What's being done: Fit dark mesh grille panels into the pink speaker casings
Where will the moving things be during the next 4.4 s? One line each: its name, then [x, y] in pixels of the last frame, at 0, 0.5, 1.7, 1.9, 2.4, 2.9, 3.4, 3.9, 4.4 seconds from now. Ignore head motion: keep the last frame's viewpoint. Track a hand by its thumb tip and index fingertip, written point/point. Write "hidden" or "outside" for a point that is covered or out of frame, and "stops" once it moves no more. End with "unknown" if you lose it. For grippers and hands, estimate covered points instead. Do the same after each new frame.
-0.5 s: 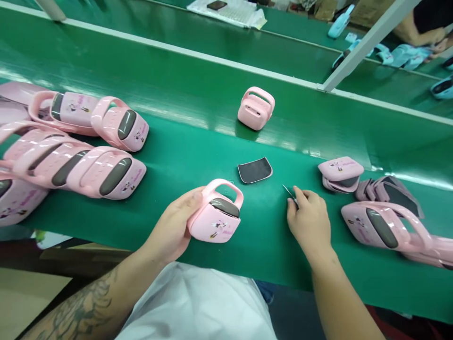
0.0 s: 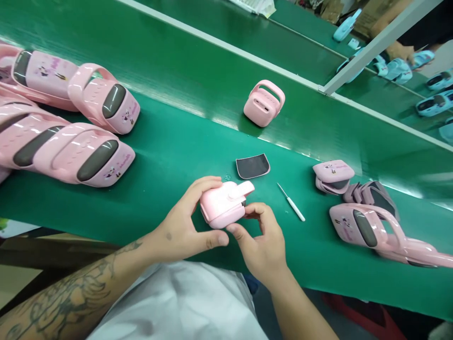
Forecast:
pink speaker with cartoon front panel: [224, 204] [223, 208] [218, 202] [218, 204] [219, 211] stops
pink speaker casing with handle: [263, 104] [263, 104] [263, 104] [263, 104] [263, 104] [263, 104] [263, 104] [226, 95] [167, 130]
small white screwdriver: [292, 204] [292, 204] [276, 193] [274, 189] [270, 191] stops
left hand: [228, 231]/[220, 185] [230, 236]/[226, 189] [223, 224]/[213, 180] [222, 227]/[213, 181] [214, 236]/[212, 188] [214, 231]/[215, 190] [207, 229]/[207, 185] [206, 242]/[202, 185] [206, 235]/[201, 180]
right hand: [229, 221]/[239, 215] [226, 221]/[239, 227] [276, 200]/[278, 193] [275, 192]/[276, 186] [222, 231]/[227, 238] [218, 227]/[225, 241] [315, 124]/[334, 107] [239, 85]/[244, 87] [171, 121]/[178, 113]

